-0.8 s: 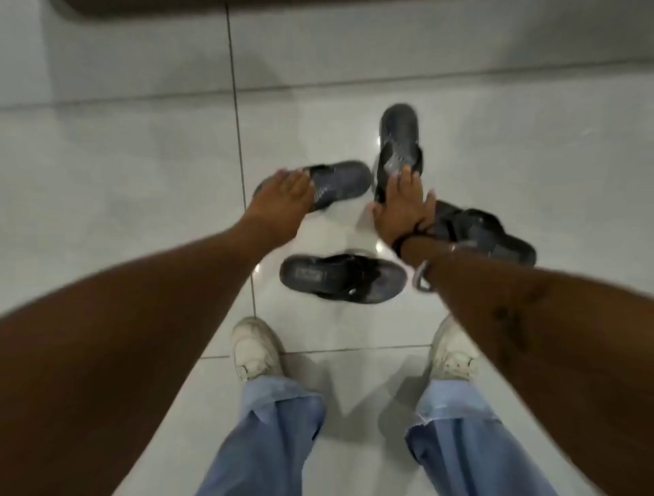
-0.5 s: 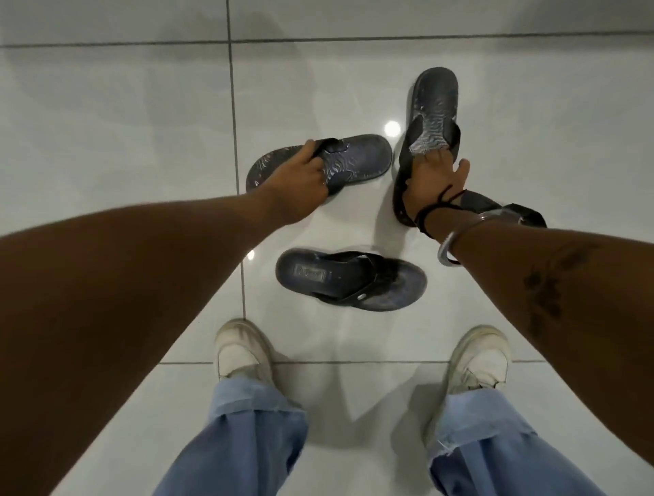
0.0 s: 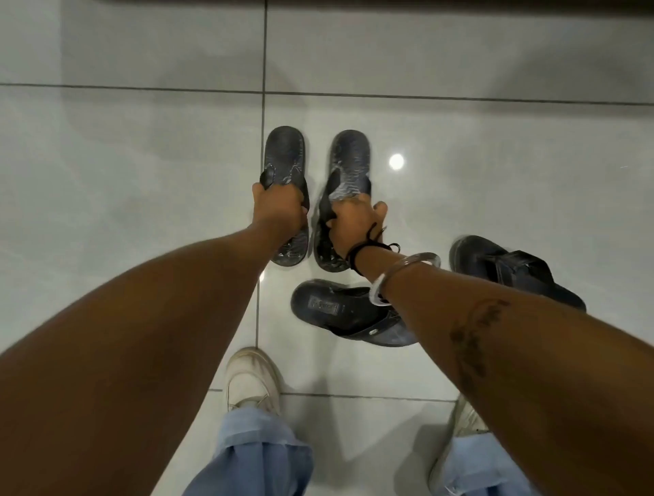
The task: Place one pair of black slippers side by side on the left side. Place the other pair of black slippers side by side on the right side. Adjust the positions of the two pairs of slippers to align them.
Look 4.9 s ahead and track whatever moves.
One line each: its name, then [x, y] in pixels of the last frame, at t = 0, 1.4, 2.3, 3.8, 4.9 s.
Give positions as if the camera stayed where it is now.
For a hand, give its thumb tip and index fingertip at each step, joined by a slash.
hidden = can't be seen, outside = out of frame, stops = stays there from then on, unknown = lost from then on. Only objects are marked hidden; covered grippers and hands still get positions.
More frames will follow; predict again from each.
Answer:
black flip-flop with white pattern: [285, 195] [302, 197] [302, 197] [247, 158] [250, 159]
black flip-flop with white pattern: [343, 199] [347, 203] [347, 203] [294, 166] [296, 163]
black slipper with heel label: [358, 313] [410, 325] [460, 258] [459, 245] [488, 180]
black slipper with heel label: [516, 277] [556, 276] [521, 251] [521, 251] [549, 171]
left hand: [298, 204]/[294, 212] [445, 324]/[431, 328] [413, 205]/[403, 207] [275, 153]/[259, 161] [401, 194]/[380, 173]
right hand: [339, 215]/[333, 210] [532, 291]/[529, 285] [458, 264]/[465, 235] [374, 255]/[384, 208] [525, 180]/[527, 181]

